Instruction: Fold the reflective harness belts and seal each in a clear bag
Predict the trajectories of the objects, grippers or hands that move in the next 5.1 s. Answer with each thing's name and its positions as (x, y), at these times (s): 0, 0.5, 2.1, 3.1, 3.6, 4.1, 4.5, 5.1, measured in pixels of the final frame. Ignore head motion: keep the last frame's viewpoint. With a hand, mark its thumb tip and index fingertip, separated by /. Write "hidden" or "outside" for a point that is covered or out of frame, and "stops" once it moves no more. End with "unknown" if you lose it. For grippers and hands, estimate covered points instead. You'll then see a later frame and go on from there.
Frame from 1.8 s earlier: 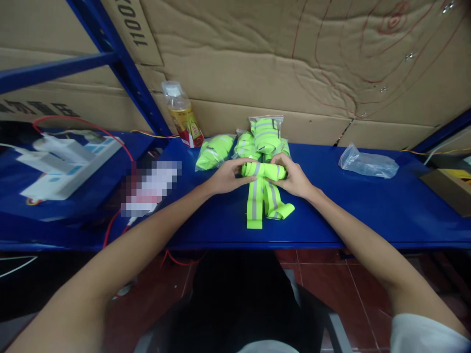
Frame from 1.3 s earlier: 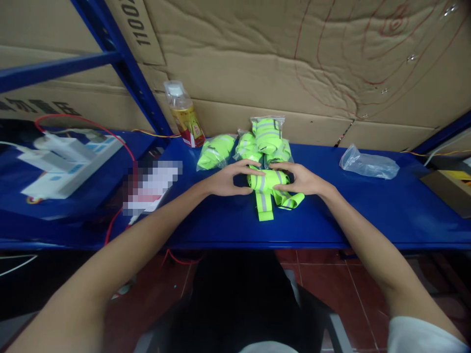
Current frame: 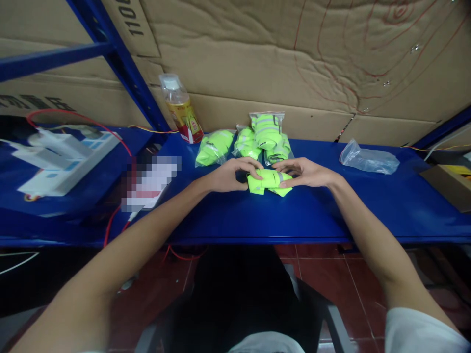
neon yellow reflective harness belt: (269, 180) (267, 177) (254, 152) (275, 183) (273, 179) (270, 177) (266, 168) (268, 158)
clear plastic zip bag: (369, 159) (369, 159) (378, 161) (273, 130) (274, 119) (274, 111) (285, 121) (299, 129)
left hand: (253, 187)/(261, 182) (258, 191)/(263, 166) (246, 163)/(246, 148) (263, 186)/(273, 171) (261, 181)/(268, 172) (261, 178)/(266, 169) (260, 174)/(262, 165) (267, 172)/(256, 160)
right hand: (280, 188)/(270, 170) (278, 193)/(272, 168) (340, 144)/(345, 145) (280, 156)/(268, 143) (282, 157)/(270, 140) (276, 162)/(288, 132) (267, 169)/(266, 142) (268, 165)/(272, 142)

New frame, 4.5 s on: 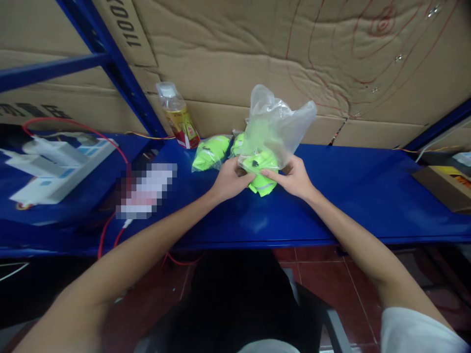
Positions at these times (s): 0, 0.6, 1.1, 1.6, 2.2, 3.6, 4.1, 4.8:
neon yellow reflective harness belt: (261, 173) (263, 162) (266, 161) (266, 163) (269, 155) (265, 153) (264, 179) (259, 193)
clear plastic zip bag: (276, 127) (290, 135) (280, 141) (271, 152) (278, 140) (261, 151) (262, 174) (256, 192)
left hand: (255, 178)/(258, 169) (262, 176)/(252, 164) (259, 178)/(246, 157) (258, 186)/(251, 160) (258, 168)/(248, 154) (264, 182)/(253, 147) (263, 172)/(255, 177) (261, 163)/(257, 175)
right hand: (262, 173)/(261, 147) (263, 170)/(266, 146) (262, 180)/(263, 160) (261, 187)/(259, 168) (262, 167)/(261, 165) (272, 159)/(269, 144) (271, 158)/(280, 171) (265, 162)/(270, 175)

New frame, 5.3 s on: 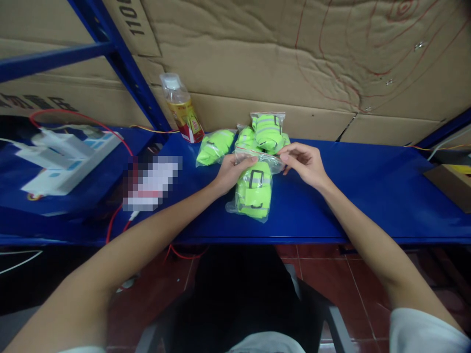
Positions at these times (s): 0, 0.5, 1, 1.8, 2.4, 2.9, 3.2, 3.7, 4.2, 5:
neon yellow reflective harness belt: (255, 190) (247, 199) (244, 201) (260, 185) (264, 179) (264, 180) (267, 182) (270, 188) (272, 191) (271, 194)
clear plastic zip bag: (255, 186) (250, 195) (246, 198) (260, 182) (264, 176) (263, 177) (266, 179) (269, 185) (271, 188) (271, 191)
left hand: (261, 158)/(256, 165) (264, 156)/(259, 175) (262, 155)/(257, 175) (256, 148)/(258, 163) (249, 143)/(249, 150) (249, 143)/(249, 151) (256, 152)/(251, 156) (263, 160)/(258, 161) (264, 163)/(261, 163) (266, 167)/(262, 165)
right hand: (280, 157)/(278, 156) (274, 176)/(283, 182) (282, 191)/(279, 187) (274, 157)/(271, 158) (281, 146)/(278, 149) (282, 150)/(283, 151) (280, 149)/(280, 153) (276, 158)/(278, 156) (271, 163)/(273, 159) (267, 169)/(270, 162)

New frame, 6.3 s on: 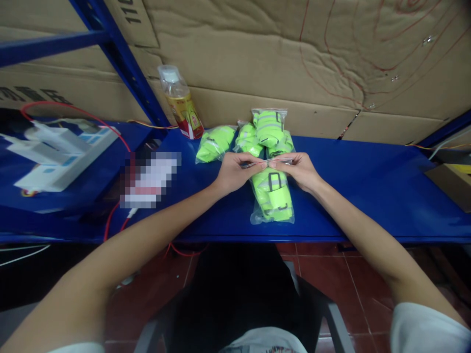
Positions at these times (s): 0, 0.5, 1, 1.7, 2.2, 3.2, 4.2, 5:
neon yellow reflective harness belt: (272, 194) (275, 192) (273, 194) (271, 195) (271, 195) (276, 200) stops
clear plastic zip bag: (272, 191) (274, 189) (272, 191) (271, 192) (271, 192) (275, 198) stops
left hand: (267, 166)/(265, 165) (266, 160)/(260, 161) (269, 164)/(264, 163) (266, 165)/(261, 166) (265, 165)/(261, 167) (270, 170)/(262, 174) (272, 165)/(257, 176) (268, 163)/(250, 177)

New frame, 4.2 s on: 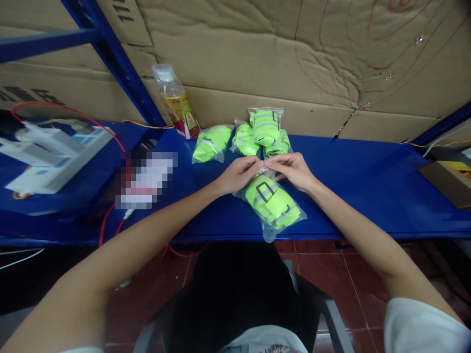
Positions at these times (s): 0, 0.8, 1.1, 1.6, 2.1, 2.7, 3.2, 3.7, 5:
neon yellow reflective harness belt: (272, 202) (270, 200) (269, 201) (265, 192) (263, 169) (300, 142) (297, 142) (298, 140) (343, 150)
clear plastic zip bag: (272, 200) (270, 198) (269, 199) (265, 191) (260, 168) (300, 142) (297, 142) (298, 140) (343, 151)
bagged neon yellow harness belt: (211, 143) (211, 143) (211, 143) (211, 143) (211, 143) (211, 143) (213, 141) (226, 141) (253, 151)
bagged neon yellow harness belt: (244, 139) (244, 139) (244, 139) (244, 139) (244, 139) (244, 139) (244, 139) (246, 143) (291, 136)
bagged neon yellow harness belt: (265, 126) (265, 126) (265, 126) (265, 126) (265, 126) (265, 126) (265, 126) (265, 126) (310, 131)
bagged neon yellow harness belt: (278, 145) (278, 145) (278, 145) (278, 145) (278, 145) (278, 145) (278, 145) (273, 151) (323, 156)
left hand: (269, 164)/(255, 175) (265, 162)/(247, 177) (263, 163)/(248, 177) (258, 154)/(244, 169) (234, 131)/(236, 154) (250, 154)/(250, 163) (238, 147)/(223, 129) (236, 161)/(234, 135) (252, 167)/(252, 142)
right hand: (264, 166)/(264, 164) (264, 157)/(267, 163) (263, 162)/(266, 167) (268, 156)/(262, 168) unknown

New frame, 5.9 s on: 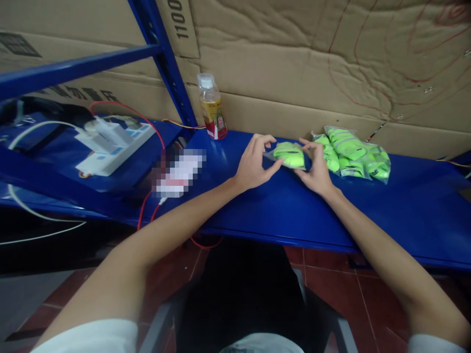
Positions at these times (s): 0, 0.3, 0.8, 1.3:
bagged neon yellow harness belt: (288, 155) (282, 151) (277, 146) (277, 145)
left hand: (283, 161)/(280, 143) (286, 178)/(281, 167) (278, 168)/(280, 171) (276, 169)/(275, 170)
right hand: (291, 168)/(298, 149) (297, 156)/(302, 146) (277, 166)/(287, 162) (274, 163)/(282, 167)

